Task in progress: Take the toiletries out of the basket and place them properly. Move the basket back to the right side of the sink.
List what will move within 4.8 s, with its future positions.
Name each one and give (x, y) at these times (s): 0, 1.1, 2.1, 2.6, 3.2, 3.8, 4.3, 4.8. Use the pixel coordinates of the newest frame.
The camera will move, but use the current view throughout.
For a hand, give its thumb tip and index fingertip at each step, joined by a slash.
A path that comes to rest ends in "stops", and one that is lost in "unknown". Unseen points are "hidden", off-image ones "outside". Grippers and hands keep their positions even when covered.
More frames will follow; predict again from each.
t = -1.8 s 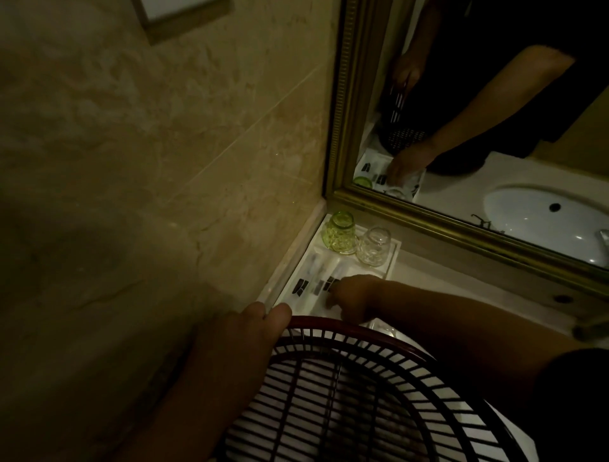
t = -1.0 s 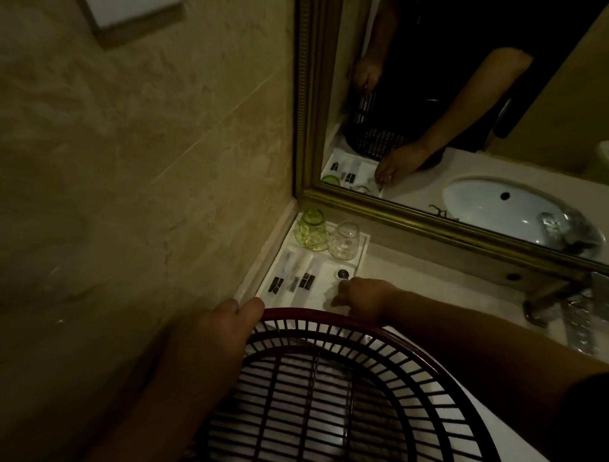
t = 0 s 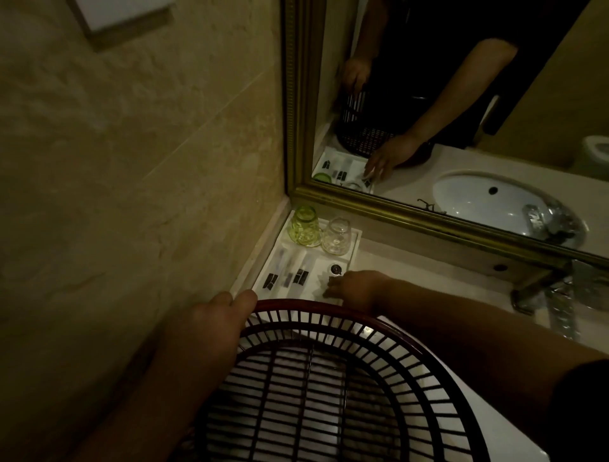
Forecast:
dark red slatted basket: (324, 391) (306, 431) outside outside outside outside outside outside
left hand: (242, 321)/(250, 302) (241, 328)/(243, 306) (404, 440)/(418, 371) outside outside outside outside outside
right hand: (339, 307)/(324, 293) (461, 449)/(458, 457) outside outside outside outside outside outside

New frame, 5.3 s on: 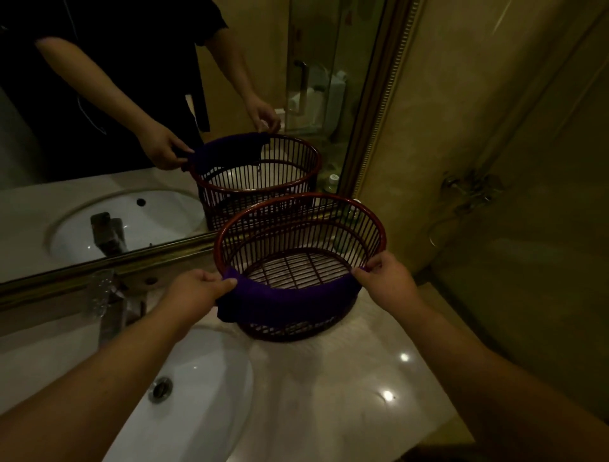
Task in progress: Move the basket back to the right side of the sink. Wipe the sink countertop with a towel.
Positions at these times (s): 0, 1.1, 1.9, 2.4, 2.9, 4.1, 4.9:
purple towel: (290, 300) outside outside outside outside outside outside
left hand: (233, 280)/(225, 280) outside outside outside outside outside outside
right hand: (354, 267)/(366, 265) (0, 397)/outside outside outside outside outside outside

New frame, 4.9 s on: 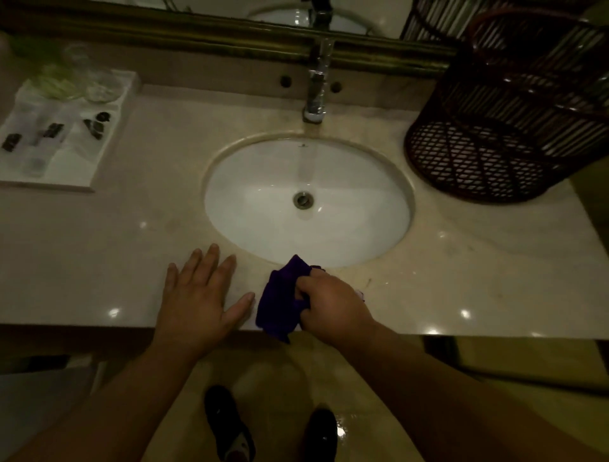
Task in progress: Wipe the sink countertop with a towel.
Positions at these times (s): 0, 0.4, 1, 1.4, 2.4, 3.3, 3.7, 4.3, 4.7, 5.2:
purple towel: (283, 300) (354, 288) (417, 259) (431, 232) (344, 301) (155, 248) (137, 240) (76, 159) (72, 147) (105, 154)
left hand: (247, 294)/(230, 259) (334, 289)/(318, 250) (396, 283)/(379, 245) (397, 281)/(377, 241) (305, 278)/(295, 246) (131, 257)/(128, 236) (113, 263)/(103, 240) (59, 183)/(66, 162) (19, 117)/(43, 140) (75, 199)/(97, 198)
right hand: (305, 311)/(301, 305) (374, 302)/(372, 295) (436, 273)/(435, 265) (445, 245)/(447, 237) (355, 319)/(359, 311) (161, 277)/(162, 247) (161, 251)/(150, 239) (73, 107)/(58, 127) (133, 76)/(122, 101) (124, 46)/(123, 109)

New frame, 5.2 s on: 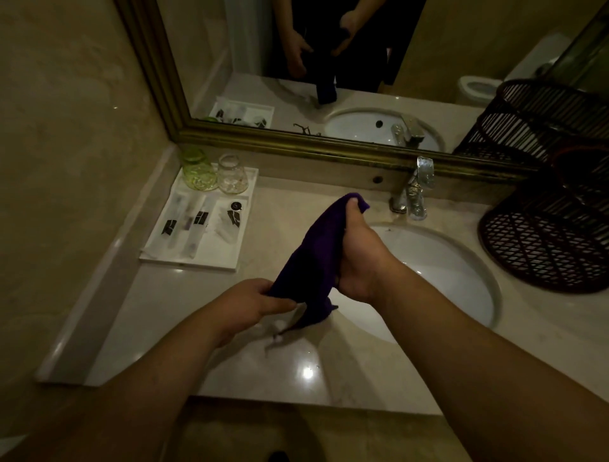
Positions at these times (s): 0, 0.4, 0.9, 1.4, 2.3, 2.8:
purple towel: (314, 267) (317, 269) (333, 285) (422, 284) outside outside
left hand: (297, 304)/(293, 297) (252, 256)/(266, 248) (288, 259)/(277, 233) (361, 245)/(368, 242) outside/(607, 188) outside
right hand: (349, 200)/(319, 230) (376, 218)/(348, 251) (418, 226)/(375, 264) (505, 281)/(502, 271) outside outside

